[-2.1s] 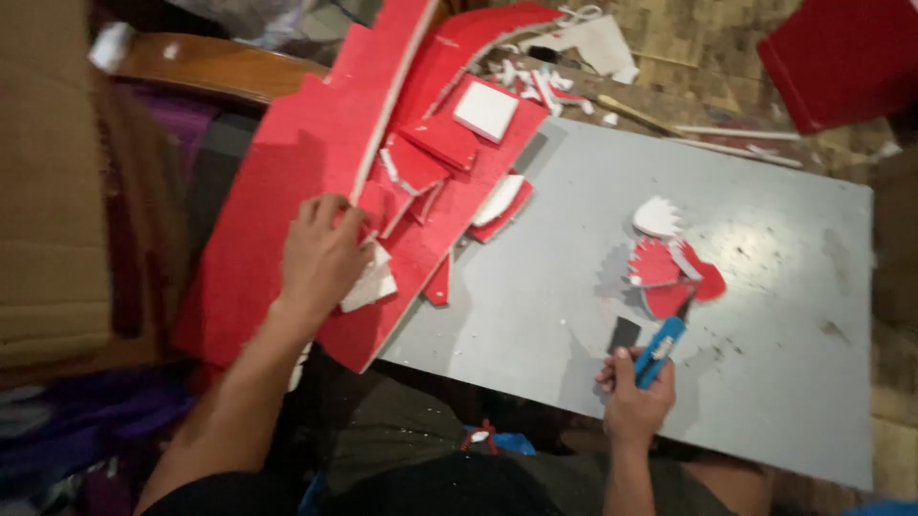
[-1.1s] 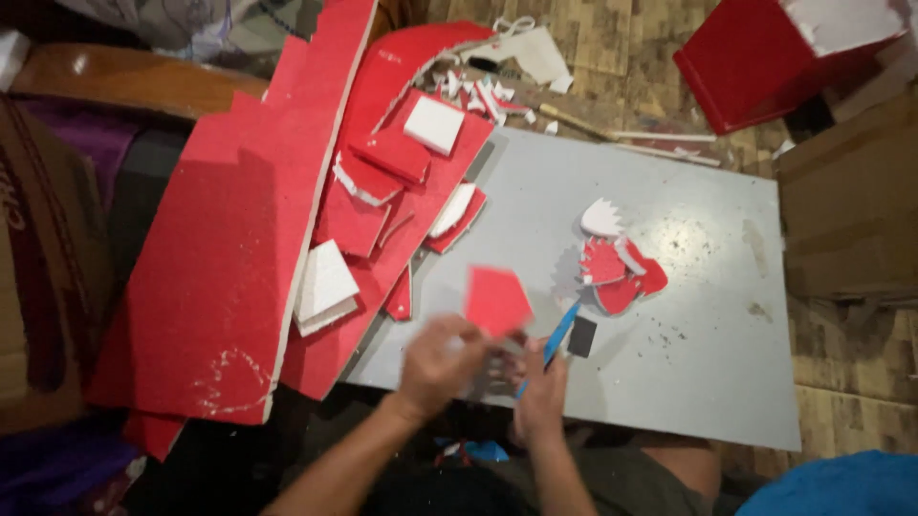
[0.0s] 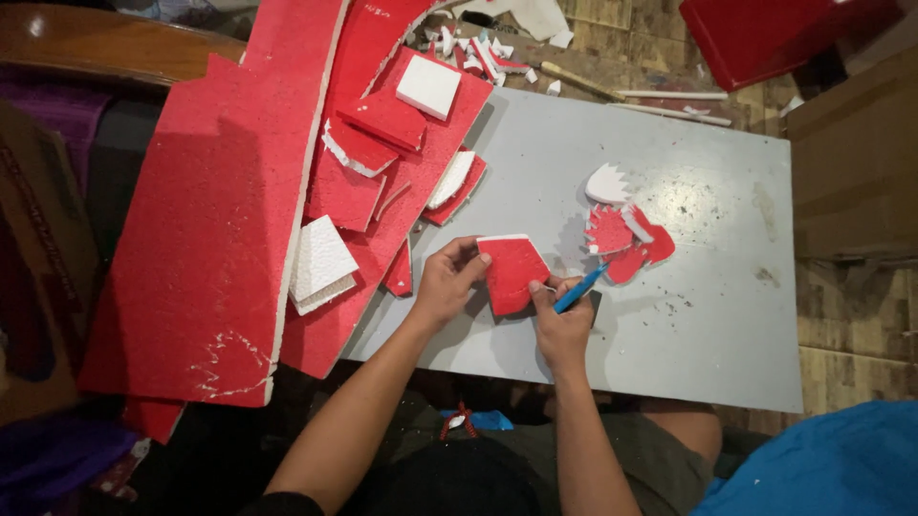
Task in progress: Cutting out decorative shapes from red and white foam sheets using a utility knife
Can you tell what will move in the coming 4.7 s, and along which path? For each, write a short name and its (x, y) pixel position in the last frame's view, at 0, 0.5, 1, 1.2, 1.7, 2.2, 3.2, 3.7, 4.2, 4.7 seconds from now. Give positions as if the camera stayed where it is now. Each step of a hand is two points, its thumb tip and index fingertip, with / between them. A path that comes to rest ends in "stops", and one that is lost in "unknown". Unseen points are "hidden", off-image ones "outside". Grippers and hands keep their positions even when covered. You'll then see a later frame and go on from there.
blue utility knife: (578, 291) (520, 285) (503, 286) (502, 287) (499, 284) (497, 279) (514, 273) (519, 265) (532, 274) (527, 268)
small red foam piece with white edges: (512, 274) (508, 248) (512, 244) (512, 245) (511, 242) (512, 246) (495, 237) stops
left hand: (493, 257)/(490, 241) (486, 238)/(483, 225) (484, 235)/(481, 220) (485, 232)/(483, 220) (486, 236)/(483, 222) (483, 240)/(478, 227) (497, 253)/(488, 231) (505, 243)/(498, 227) (507, 248)/(501, 233) (505, 249)/(501, 234)
right hand: (536, 282)/(559, 300) (519, 311)/(526, 297) (503, 311)/(513, 277) (500, 311)/(509, 278) (501, 313)/(507, 276) (504, 325)/(504, 276) (510, 292)/(528, 252) (524, 289)/(528, 250) (540, 299)/(542, 262) (536, 290)/(534, 256)

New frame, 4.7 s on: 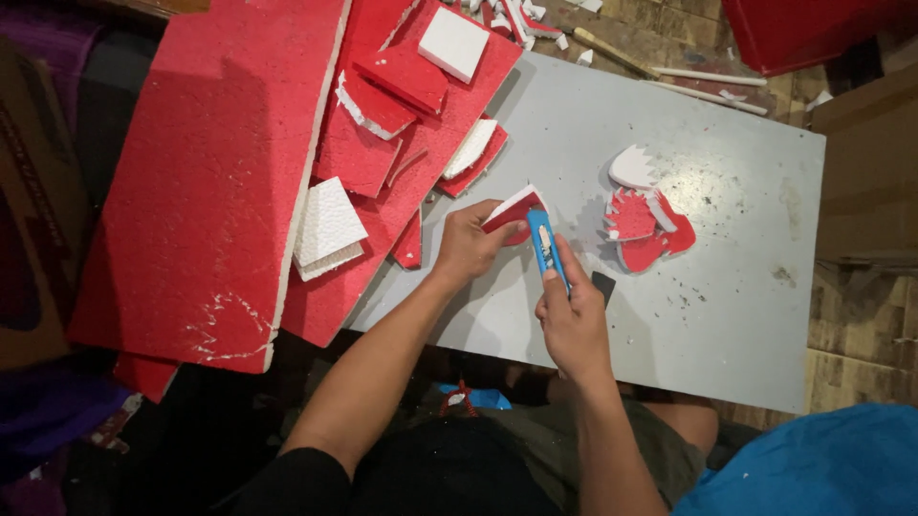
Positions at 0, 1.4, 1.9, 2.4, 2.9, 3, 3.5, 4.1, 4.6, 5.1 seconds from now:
blue utility knife: (546, 249) (545, 264) (543, 265) (542, 267) (541, 259) (538, 257) (537, 268) (537, 268) (533, 271) (532, 275)
left hand: (522, 227)/(519, 212) (516, 227)/(504, 208) (515, 226)/(504, 208) (514, 231)/(504, 211) (518, 231)/(503, 206) (514, 225)/(500, 214) (511, 226)/(500, 217) (512, 230)/(502, 219) stops
right hand: (555, 273)/(554, 238) (550, 285)/(554, 251) (548, 286)/(551, 252) (547, 288)/(551, 254) (547, 282)/(550, 247) (542, 278)/(546, 245) (542, 289)/(547, 254) (541, 290)/(546, 253) (540, 295)/(543, 258) (539, 300)/(542, 262)

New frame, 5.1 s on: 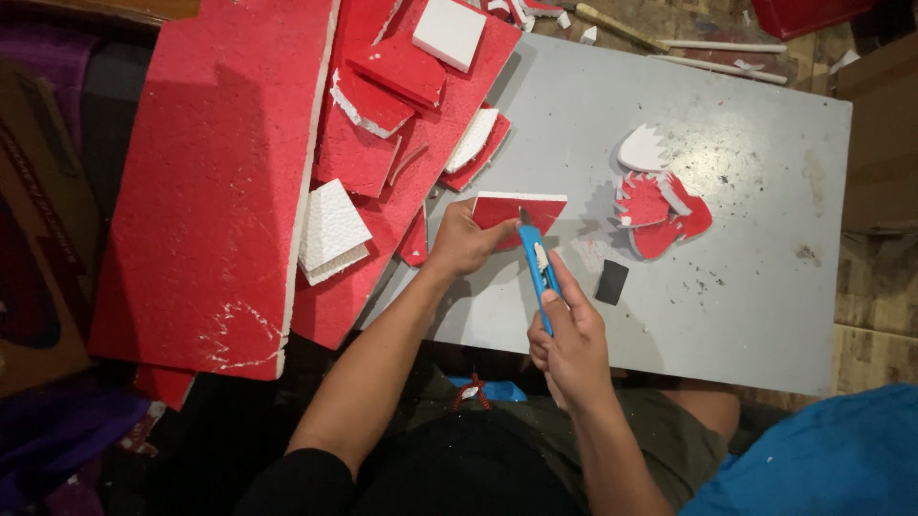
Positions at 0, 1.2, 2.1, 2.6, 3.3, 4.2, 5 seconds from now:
blue utility knife: (539, 269) (538, 258) (544, 265) (546, 250) (542, 253) (544, 263) (544, 261)
small red foam piece with white edges: (516, 216) (518, 211) (521, 218) (513, 207) (507, 208) (510, 210) (503, 196)
left hand: (519, 222)/(510, 215) (521, 217)/(512, 209) (520, 227)/(515, 216) (522, 221)/(511, 208) (522, 217)/(512, 210) (523, 220)/(515, 208) (509, 203)/(501, 198)
right hand: (547, 295)/(550, 255) (545, 283)/(547, 245) (552, 287)/(552, 247) (554, 272)/(549, 236) (550, 274)/(547, 239) (553, 284)/(548, 248) (555, 284)/(550, 249)

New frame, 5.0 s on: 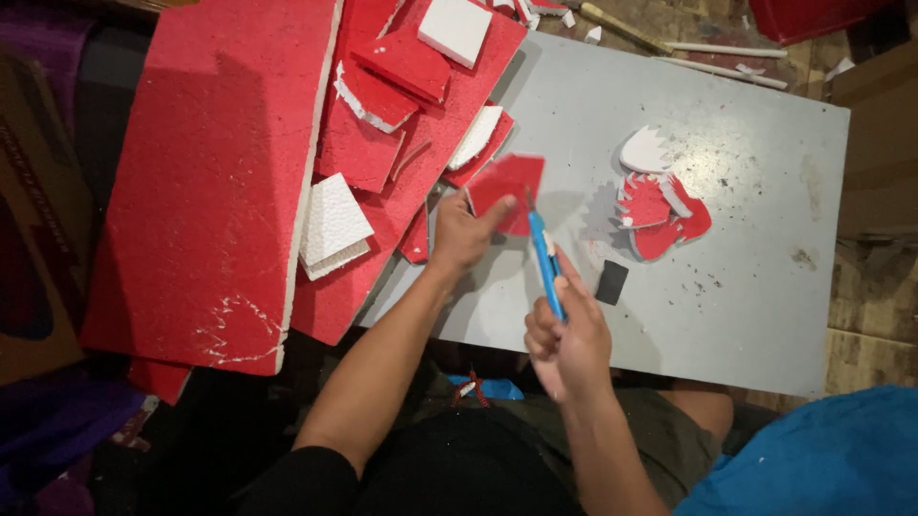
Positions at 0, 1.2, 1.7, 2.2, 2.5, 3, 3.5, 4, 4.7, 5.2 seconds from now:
blue utility knife: (546, 259) (561, 275) (565, 319) (640, 323) (571, 319) (580, 295) (555, 286) (551, 283) (550, 273) (548, 270)
small red foam piece with white edges: (506, 193) (520, 219) (522, 240) (525, 349) (513, 238) (521, 245) stops
red and white foam offcut: hidden (541, 251) (534, 276) (555, 432) hidden hidden hidden hidden hidden hidden
left hand: (512, 201)/(504, 196) (533, 238)/(527, 211) (532, 244)/(527, 231) (530, 368)/(530, 348) (529, 259)/(525, 240) (520, 266)/(522, 225) (519, 259)/(517, 219) (517, 265)/(520, 222) stops
right hand: (558, 283)/(553, 248) (573, 291)/(564, 263) (581, 336)/(550, 317) (633, 346)/(634, 332) (576, 334)/(565, 304) (580, 316)/(590, 284) (555, 311)/(565, 274) (551, 314)/(562, 274) (550, 305)/(558, 265) (550, 302)/(556, 260)

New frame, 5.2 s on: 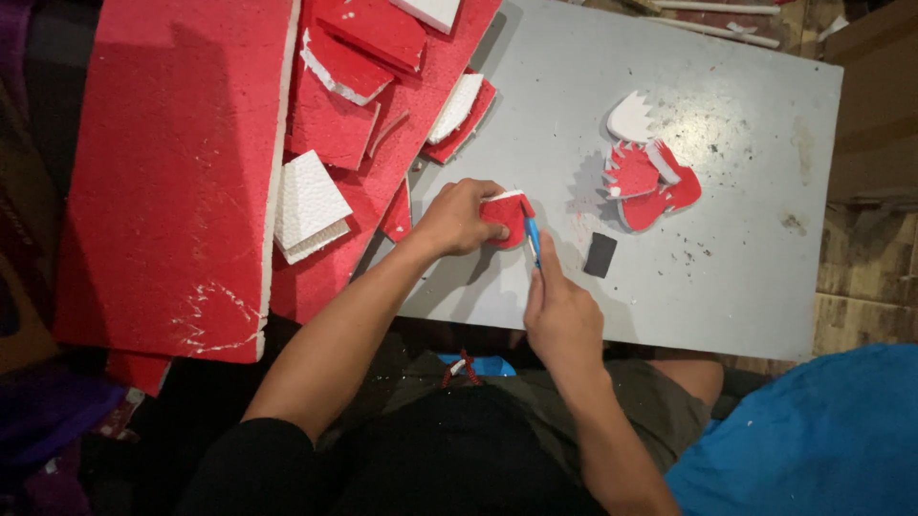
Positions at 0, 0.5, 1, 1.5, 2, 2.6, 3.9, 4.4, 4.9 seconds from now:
blue utility knife: (535, 244) (534, 244) (536, 253) (534, 265) (535, 276) (523, 279) (564, 199) (529, 257) (551, 229)
small red foam piece with white edges: (503, 219) (503, 219) (502, 220) (501, 221) (499, 221) (497, 221) (477, 211) (450, 184) (476, 201)
thin red foam sliver: hidden hidden hidden (527, 208) (527, 208) (527, 208) (521, 215) (406, 350) hidden
left hand: (502, 238)/(506, 202) (501, 238)/(505, 206) (501, 236)/(505, 206) (499, 236)/(502, 205) (500, 239)/(499, 209) (499, 240)/(496, 212) (494, 226)/(487, 202) (465, 197)/(449, 169) (488, 213)/(471, 179)
right hand: (538, 276)/(542, 233) (539, 277)/(541, 234) (539, 291)/(543, 246) (538, 299)/(544, 255) (537, 303)/(543, 261) (525, 305)/(535, 265) (538, 221)/(548, 213) (512, 277)/(513, 267) (545, 250)/(547, 226)

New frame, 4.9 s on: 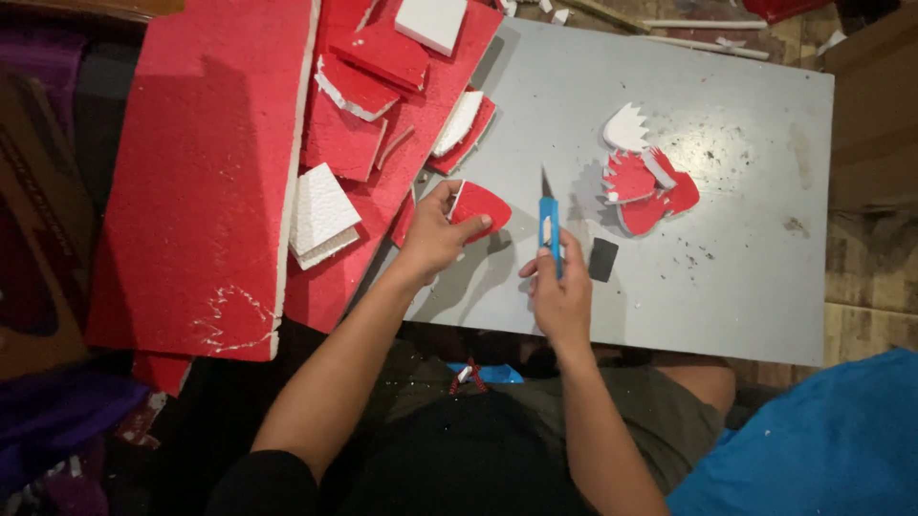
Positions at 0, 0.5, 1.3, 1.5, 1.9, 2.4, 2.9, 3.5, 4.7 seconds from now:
blue utility knife: (549, 232) (559, 232) (572, 217) (547, 240) (526, 247) (524, 248) (522, 244) (520, 229) (543, 239)
small red foam piece with white edges: (479, 209) (498, 222) (520, 201) stops
left hand: (490, 221)/(474, 189) (502, 235)/(495, 199) (512, 216)/(502, 196) (503, 199)/(499, 184) (507, 198)/(502, 186) (509, 209)/(504, 189) (508, 212)/(503, 196) (508, 213)/(505, 198) (505, 212)/(503, 181)
right hand: (544, 252)/(546, 230) (552, 251)/(556, 233) (554, 234)/(573, 216) (543, 259)/(560, 224) (526, 265)/(533, 229) (526, 265)/(532, 229) (530, 276)/(527, 234) (530, 266)/(522, 223) (549, 259)/(549, 221)

